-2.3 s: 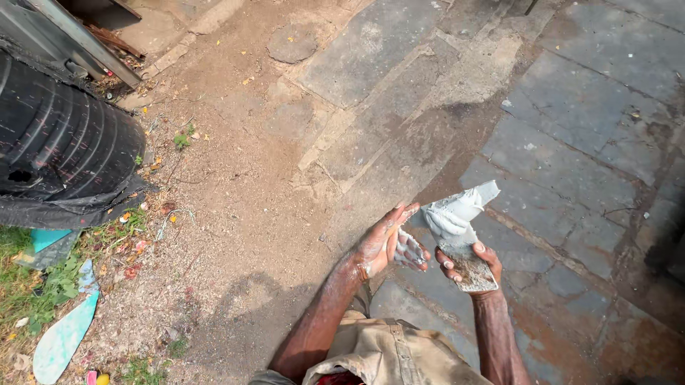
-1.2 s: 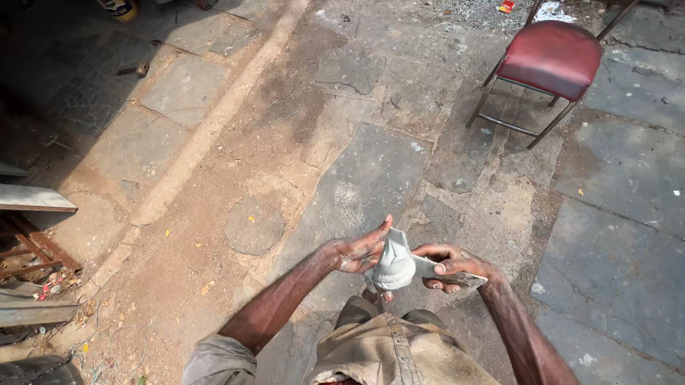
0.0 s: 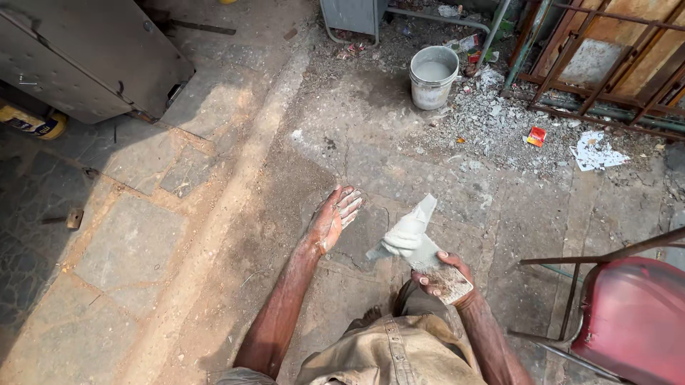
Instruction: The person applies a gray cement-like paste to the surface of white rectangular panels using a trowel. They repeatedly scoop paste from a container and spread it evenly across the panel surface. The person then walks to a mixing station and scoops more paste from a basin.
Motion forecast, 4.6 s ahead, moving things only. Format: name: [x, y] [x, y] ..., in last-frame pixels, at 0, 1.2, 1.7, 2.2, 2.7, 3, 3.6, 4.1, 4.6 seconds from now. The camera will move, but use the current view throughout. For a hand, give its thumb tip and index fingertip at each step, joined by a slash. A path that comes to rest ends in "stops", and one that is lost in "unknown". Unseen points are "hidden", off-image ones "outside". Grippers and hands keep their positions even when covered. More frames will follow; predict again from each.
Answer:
T-shaped trowel: [425, 255] outside outside outside outside outside outside outside outside
left hand: [336, 185]/[352, 186] outside outside outside outside outside outside outside outside
right hand: [441, 252]/[412, 245] outside outside outside outside outside outside outside outside

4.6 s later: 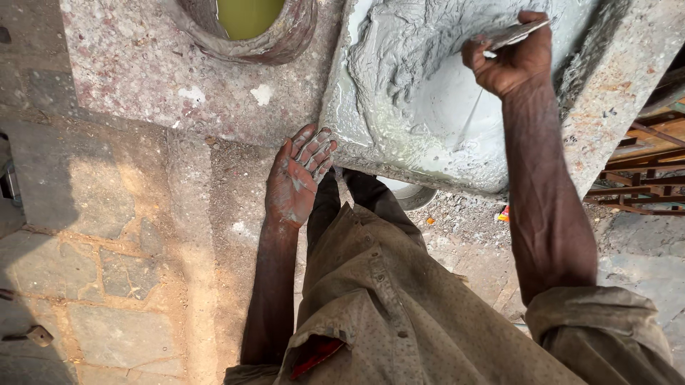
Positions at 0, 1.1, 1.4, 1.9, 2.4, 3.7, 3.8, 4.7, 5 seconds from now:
T-shaped trowel: [505, 36] [472, 80] [505, 75] [495, 51] [491, 72] [485, 78] [485, 120] [488, 141] [495, 126]
left hand: [285, 143]/[310, 128] [316, 156]/[339, 144] [315, 157]/[338, 145] [315, 158]/[338, 144] [320, 151]/[344, 138] [339, 146]/[364, 136] [349, 143]/[372, 134] [431, 75]/[480, 71] [390, 17]/outside
right hand: [518, 14]/[475, 33] [464, 121]/[479, 76] [497, 119]/[509, 70] [494, 95]/[508, 51] [490, 111]/[498, 66] [480, 113]/[493, 75] [483, 157]/[490, 123] [468, 193]/[491, 143] [487, 165]/[499, 120]

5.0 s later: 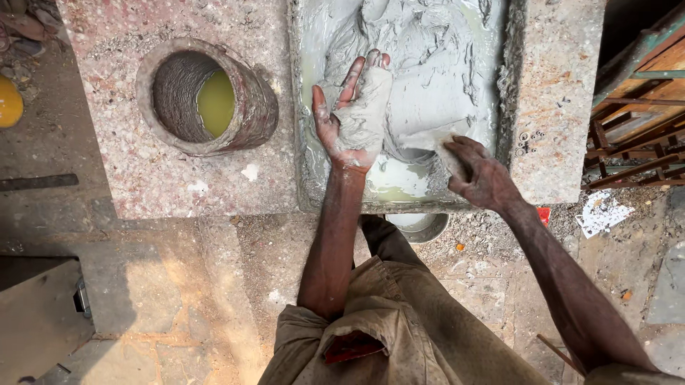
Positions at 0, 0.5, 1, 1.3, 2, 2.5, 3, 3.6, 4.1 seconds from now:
T-shaped trowel: [444, 148] [455, 155] [484, 169] [489, 163] [463, 132] [454, 156] [445, 185] [449, 174] [435, 152]
left hand: [313, 93]/[364, 66] [315, 165]/[349, 153] [373, 122]/[404, 118] [396, 125]/[426, 125] [331, 86]/[372, 67] [367, 105]/[400, 101] [409, 78]/[432, 95] [444, 121]/[416, 121] [347, 100]/[387, 110]
right hand: [449, 182]/[447, 141] [458, 181]/[458, 147] [502, 206]/[482, 152] [498, 203]/[483, 150] [462, 167]/[462, 127] [467, 173]/[456, 143] [451, 176]/[413, 163] [467, 174]/[434, 158] [429, 190]/[439, 139]

